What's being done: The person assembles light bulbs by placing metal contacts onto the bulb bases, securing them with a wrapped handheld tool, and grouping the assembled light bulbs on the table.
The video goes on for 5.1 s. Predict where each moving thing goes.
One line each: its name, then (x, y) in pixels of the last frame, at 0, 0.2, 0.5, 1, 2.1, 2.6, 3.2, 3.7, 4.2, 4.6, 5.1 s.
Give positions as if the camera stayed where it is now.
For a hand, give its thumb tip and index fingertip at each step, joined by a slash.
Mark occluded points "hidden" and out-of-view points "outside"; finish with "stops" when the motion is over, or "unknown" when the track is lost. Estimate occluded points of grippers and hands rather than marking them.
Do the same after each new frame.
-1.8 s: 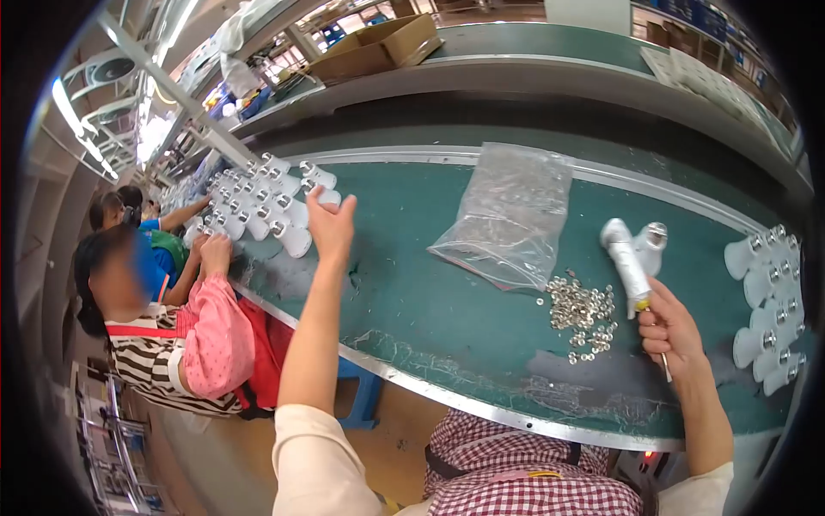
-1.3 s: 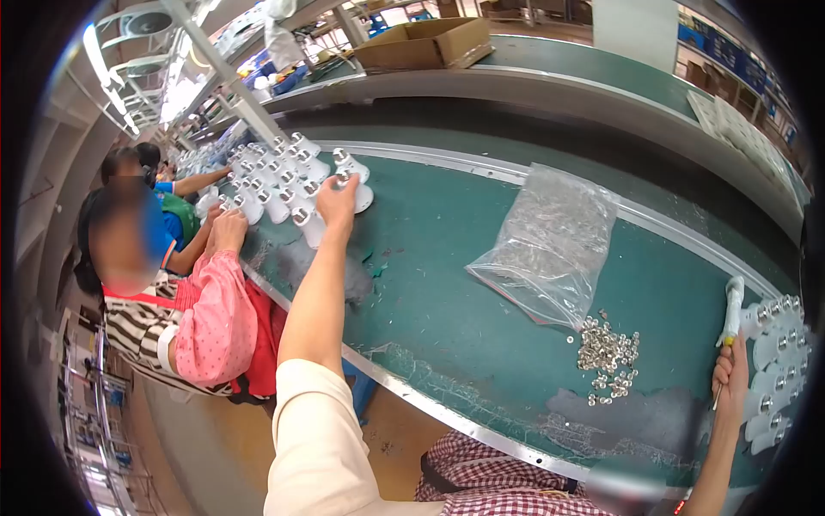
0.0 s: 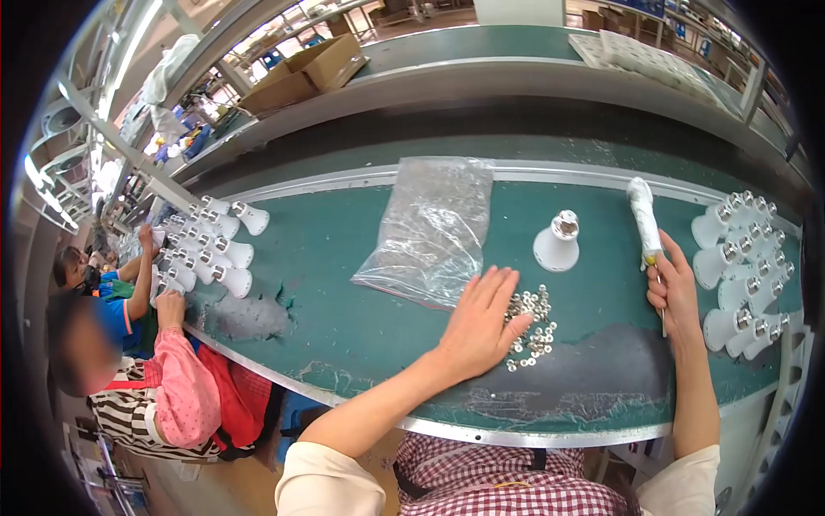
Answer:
white cloth-wrapped mallet: (647, 230) (644, 227) (641, 224) (637, 227) (632, 230) (633, 229) (632, 230) (621, 228) (620, 192) (545, 272) (630, 224)
clear plastic bag: (432, 230) (432, 230) (438, 228) (410, 221) stops
white light bulb: (558, 244) (558, 244) (558, 244) (558, 244) (558, 244) (558, 244) (558, 244) (558, 244) (558, 244) (562, 239) (655, 219)
small metal contact: hidden hidden hidden hidden hidden (611, 217) (601, 217) (593, 216) (588, 215) hidden hidden
left hand: (524, 317)/(513, 274) (435, 216)/(402, 184) (401, 198)/(388, 193) (443, 264)/(452, 251) (535, 230)/(533, 229) (569, 219)/(578, 210) (573, 210)/(571, 208) (569, 208)/(571, 216) (512, 235)/(514, 226) (347, 227)/(341, 212) (247, 209)/(251, 208)
right hand: (660, 255)/(656, 233) (656, 256)/(655, 233) (653, 258)/(653, 233) (648, 260)/(648, 234) (642, 267)/(642, 240) (643, 267)/(642, 241) (644, 269)/(642, 242) (647, 273)/(645, 238) (652, 252)/(648, 208) (589, 305)/(574, 275) (641, 248)/(638, 250)

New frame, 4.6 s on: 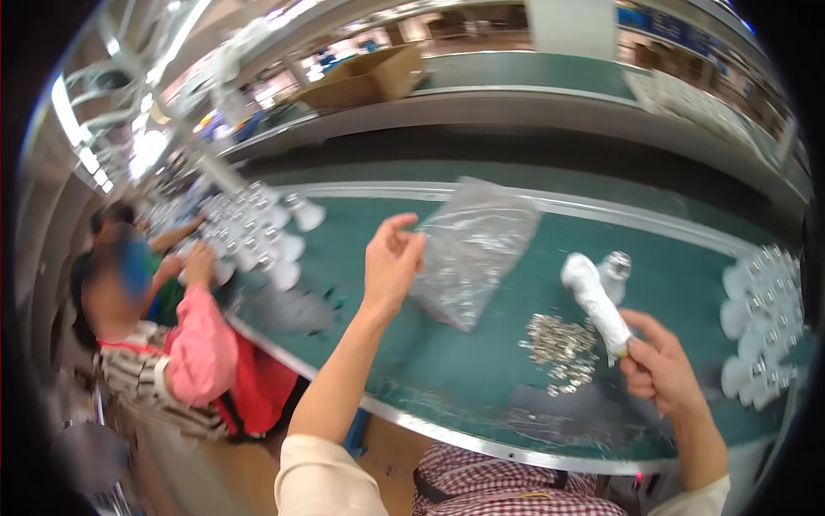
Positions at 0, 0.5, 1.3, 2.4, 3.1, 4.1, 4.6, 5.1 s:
white cloth-wrapped mallet: (599, 307) (672, 270) (693, 274) hidden (691, 269) (669, 239) (590, 292) (700, 276)
white light bulb: (614, 277) (694, 268) (737, 287) (737, 287) (737, 287) (737, 287) hidden hidden
white light bulb: (305, 213) (306, 217) (601, 280) (602, 280) (602, 280) (602, 280) (611, 273) hidden
small metal contact: hidden hidden hidden (667, 263) (657, 263) (646, 263) hidden hidden
left hand: (418, 238)/(413, 223) (299, 202)/(302, 202) (605, 279)/(596, 257) (614, 256)/(622, 250) (618, 244)/(616, 250) (549, 282)/(548, 273) (351, 274)/(343, 261) (281, 256)/(265, 263)
right hand: (634, 341)/(623, 312) (679, 294)/(676, 295) (700, 298)/(694, 290) unknown

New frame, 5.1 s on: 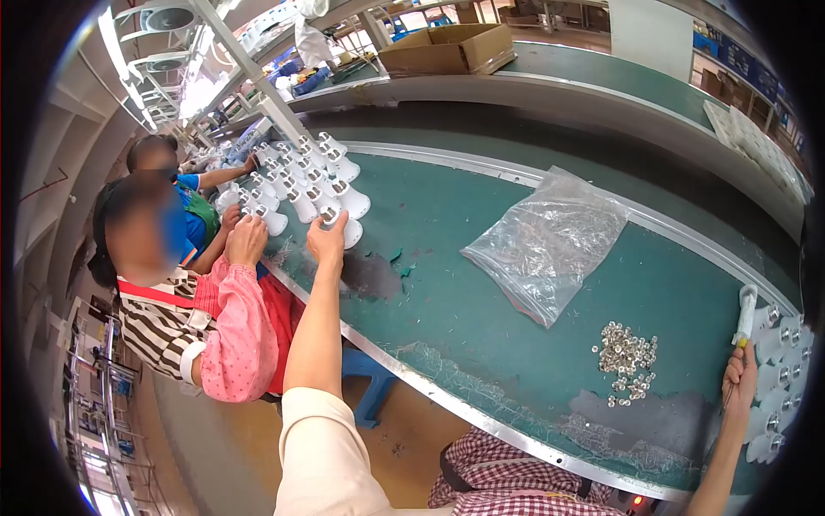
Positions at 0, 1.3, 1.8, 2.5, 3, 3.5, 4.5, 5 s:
white cloth-wrapped mallet: (746, 320) (744, 304) (743, 304) (743, 309) (740, 308) stops
white light bulb: (342, 227) (679, 308) stops
left hand: (346, 213)/(324, 218) (651, 406)/(663, 376) (635, 417)/(650, 380) (630, 362)/(625, 355) (633, 357)/(629, 349) (646, 334)/(642, 328) (700, 286)/(706, 282) (706, 282)/(700, 282)
right hand: (749, 340)/(741, 342) (745, 336)/(746, 322) (746, 337)/(749, 321) (744, 341)/(748, 325) (743, 342)/(748, 326) (735, 340)/(741, 322) unknown

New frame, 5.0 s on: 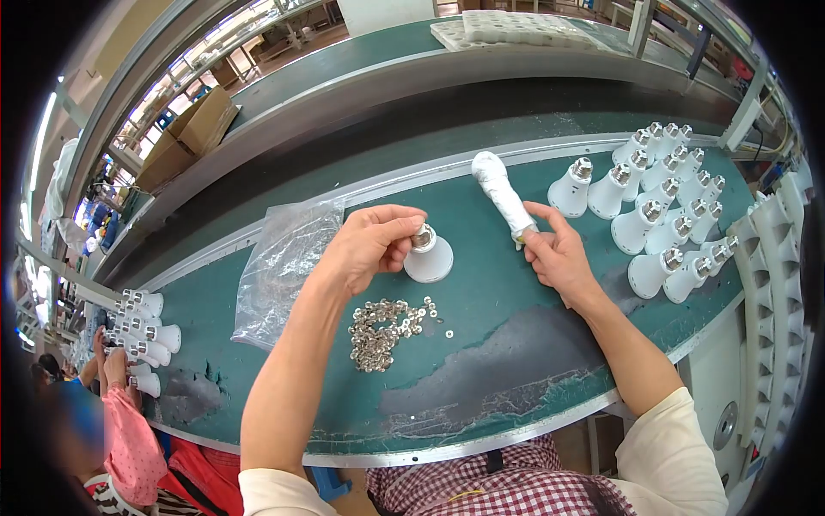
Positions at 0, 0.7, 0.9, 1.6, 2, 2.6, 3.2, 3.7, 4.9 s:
white cloth-wrapped mallet: (507, 200) (439, 224) (426, 188) (441, 208) (401, 273) (516, 194) (559, 191) (541, 195) (539, 195)
white light bulb: (428, 255) (428, 255) (428, 255) (428, 255) (425, 244) (545, 182) (583, 180) stops
white light bulb: (165, 337) (165, 337) (165, 337) (165, 337) (165, 337) (171, 334) (409, 255) (443, 252) (443, 252)
left hand: (421, 218)/(422, 220) (355, 259)/(366, 248) (343, 287)/(353, 274) (298, 343)/(308, 335) (240, 342)/(237, 329) (159, 324)/(157, 333) (410, 257)/(395, 230) (424, 298)/(422, 290) (404, 238)/(402, 227)
right hand: (526, 235)/(523, 211) (499, 265)/(476, 227) (492, 250)/(470, 200) (512, 269)/(480, 225) (438, 287)/(426, 270) (540, 207)/(532, 208) (578, 214)/(569, 201) (561, 218)/(554, 202) (557, 223)/(551, 205)

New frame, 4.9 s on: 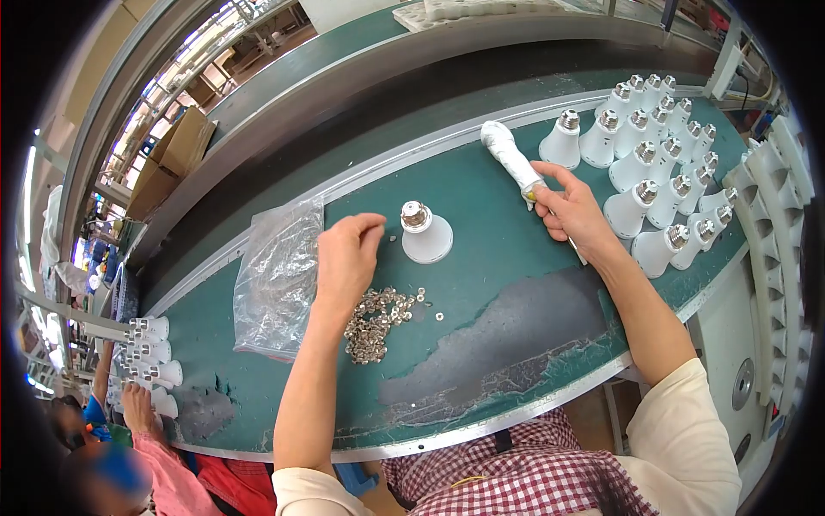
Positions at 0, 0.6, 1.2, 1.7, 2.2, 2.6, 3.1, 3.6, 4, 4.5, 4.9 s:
white cloth-wrapped mallet: (514, 163) (515, 163) (514, 162) (513, 163) (508, 166) (462, 187) (427, 203) (404, 236) (440, 218) (521, 154) (540, 143)
white light bulb: (424, 233) (424, 233) (424, 233) (424, 233) (424, 233) (424, 233) (424, 233) (424, 233) (474, 187) hidden hidden
white light bulb: hidden hidden hidden hidden hidden hidden hidden hidden (159, 382) (167, 371) (170, 308)
left hand: (379, 226)/(377, 215) (383, 238)/(378, 228) (403, 199)/(403, 189) (405, 206)/(405, 203) (412, 199)/(420, 201) (407, 199)/(418, 198) (349, 253)/(365, 240) (312, 310)/(320, 293) (180, 349)/(167, 356) (164, 358)/(163, 372) (177, 301)/(172, 299)
right hand: (536, 189)/(529, 171) (534, 192)/(529, 169) (533, 194)/(529, 170) (533, 195)/(529, 170) (529, 200)/(524, 174) (513, 227)/(496, 186) (496, 241)/(463, 198) (457, 281)/(437, 247) (473, 226)/(474, 241) (549, 173)/(543, 182) (563, 162)/(559, 171)

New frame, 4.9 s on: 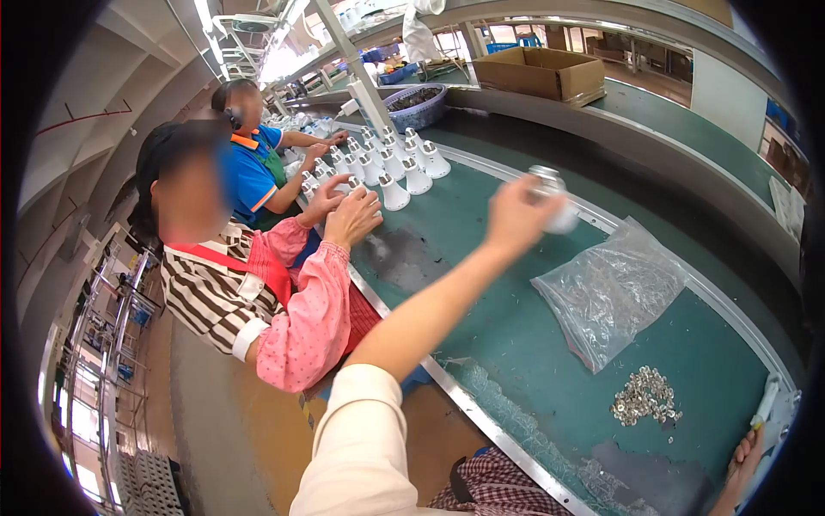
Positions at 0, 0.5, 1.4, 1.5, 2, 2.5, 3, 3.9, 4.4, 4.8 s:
white cloth-wrapped mallet: (767, 401) (761, 390) (758, 393) (758, 393) (760, 392) (760, 391) (772, 392) (754, 384) (694, 377) (756, 402)
white light bulb: (552, 201) (723, 376) (712, 377) (712, 377) (712, 377) (712, 377) (712, 377) (712, 377) (716, 375) (768, 412)
white light bulb: hidden hidden (527, 223) (527, 223) (527, 223) (527, 223) (527, 223) (527, 223) (527, 223) (499, 206)
left hand: (560, 204)/(545, 192) (725, 393)/(727, 357) (692, 406)/(691, 400) (707, 392)/(706, 386) (741, 358)/(742, 350) (742, 360)/(738, 356) (740, 359)/(735, 365) (683, 357)/(686, 343) (549, 259)/(532, 235) (506, 195)/(497, 192)
right hand: (761, 426)/(755, 428) (749, 420)/(751, 409) (748, 419)/(752, 408) (747, 420)/(750, 409) (748, 421)/(750, 410) (748, 421)/(750, 410) (754, 431)/(761, 410) (751, 426)/(765, 400) (701, 413)/(697, 392) (747, 423)/(749, 412)

